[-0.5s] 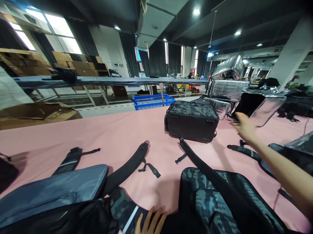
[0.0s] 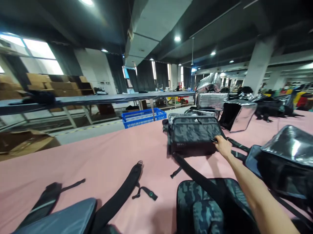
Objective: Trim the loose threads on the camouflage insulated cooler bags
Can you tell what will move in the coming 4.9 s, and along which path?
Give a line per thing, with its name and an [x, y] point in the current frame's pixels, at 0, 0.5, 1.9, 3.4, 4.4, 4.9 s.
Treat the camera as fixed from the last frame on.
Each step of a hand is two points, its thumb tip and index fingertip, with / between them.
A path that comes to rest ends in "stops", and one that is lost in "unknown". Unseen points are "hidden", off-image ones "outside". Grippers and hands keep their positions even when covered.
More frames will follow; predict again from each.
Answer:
left hand: [160, 204]/[164, 186] [152, 187]/[161, 164] unknown
right hand: [215, 142]/[214, 139] outside/[311, 149] unknown

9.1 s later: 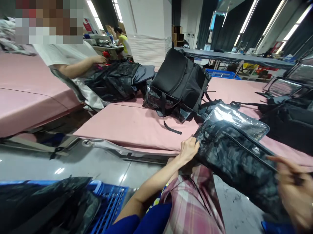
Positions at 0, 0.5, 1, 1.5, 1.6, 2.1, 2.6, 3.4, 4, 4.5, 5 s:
camouflage cooler bag with foil lining: [237, 162] [225, 169] [210, 169] [209, 168] [209, 167] [210, 169] [210, 170] [210, 170] [212, 171] stops
small black thread snips: [259, 163] [263, 148] [224, 156] [221, 152] [221, 152] [213, 139] [205, 141] [205, 142] [206, 142] [207, 144] [216, 150]
left hand: [197, 142]/[196, 145] [191, 148]/[188, 151] [189, 156]/[192, 154] [200, 149]/[202, 146] [200, 148]/[201, 148] [191, 143]/[195, 145] [193, 143]/[196, 144] [195, 143]/[197, 144] [196, 143]/[198, 144] [174, 126]/[175, 133] [190, 129]/[191, 130]

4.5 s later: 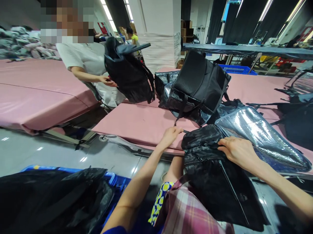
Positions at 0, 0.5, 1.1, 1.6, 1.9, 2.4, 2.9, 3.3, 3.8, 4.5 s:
camouflage cooler bag with foil lining: [221, 175] [222, 175] [219, 175] [217, 174] [218, 175] [217, 174] [224, 178] [232, 183] [237, 188] [241, 190]
small black thread snips: [217, 146] [227, 153] [219, 149] [205, 145] [209, 144] [206, 147] [215, 134] [244, 136] [240, 151] [241, 156]
left hand: [181, 126]/[183, 133] [199, 129]/[199, 130] [195, 148]/[194, 151] [194, 146]/[195, 148] [195, 145]/[197, 148] [176, 136]/[178, 140] unknown
right hand: [221, 146]/[222, 147] [230, 155]/[229, 153] [221, 150]/[221, 148] [206, 145]/[209, 146] [212, 144]/[214, 145] [209, 145]/[210, 146] [220, 139]/[219, 137] [248, 141]/[247, 138] [241, 154]/[236, 151] [244, 155]/[240, 155]

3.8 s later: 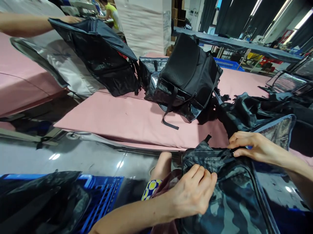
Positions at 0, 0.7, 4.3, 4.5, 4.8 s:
camouflage cooler bag with foil lining: [227, 192] [231, 194] [205, 187] [218, 191] [234, 176]
small black thread snips: [232, 151] [232, 157] [269, 186] [300, 209] [307, 219]
right hand: [232, 155]/[228, 151] [236, 157]/[231, 156] [263, 177]/[254, 180] [291, 193]/[276, 194] [293, 199]/[281, 201]

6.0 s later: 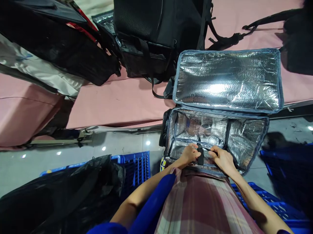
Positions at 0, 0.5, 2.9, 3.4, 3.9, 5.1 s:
small black thread snips: [207, 150] [213, 149] [263, 170] [270, 140] [277, 109] hidden
left hand: [199, 154]/[198, 148] [202, 159]/[202, 162] [164, 156]/[163, 144] [160, 147]/[159, 138] [181, 97]/[185, 96] [210, 106]/[210, 106]
right hand: [211, 152]/[210, 153] [211, 152]/[210, 151] [246, 169]/[252, 169] unknown

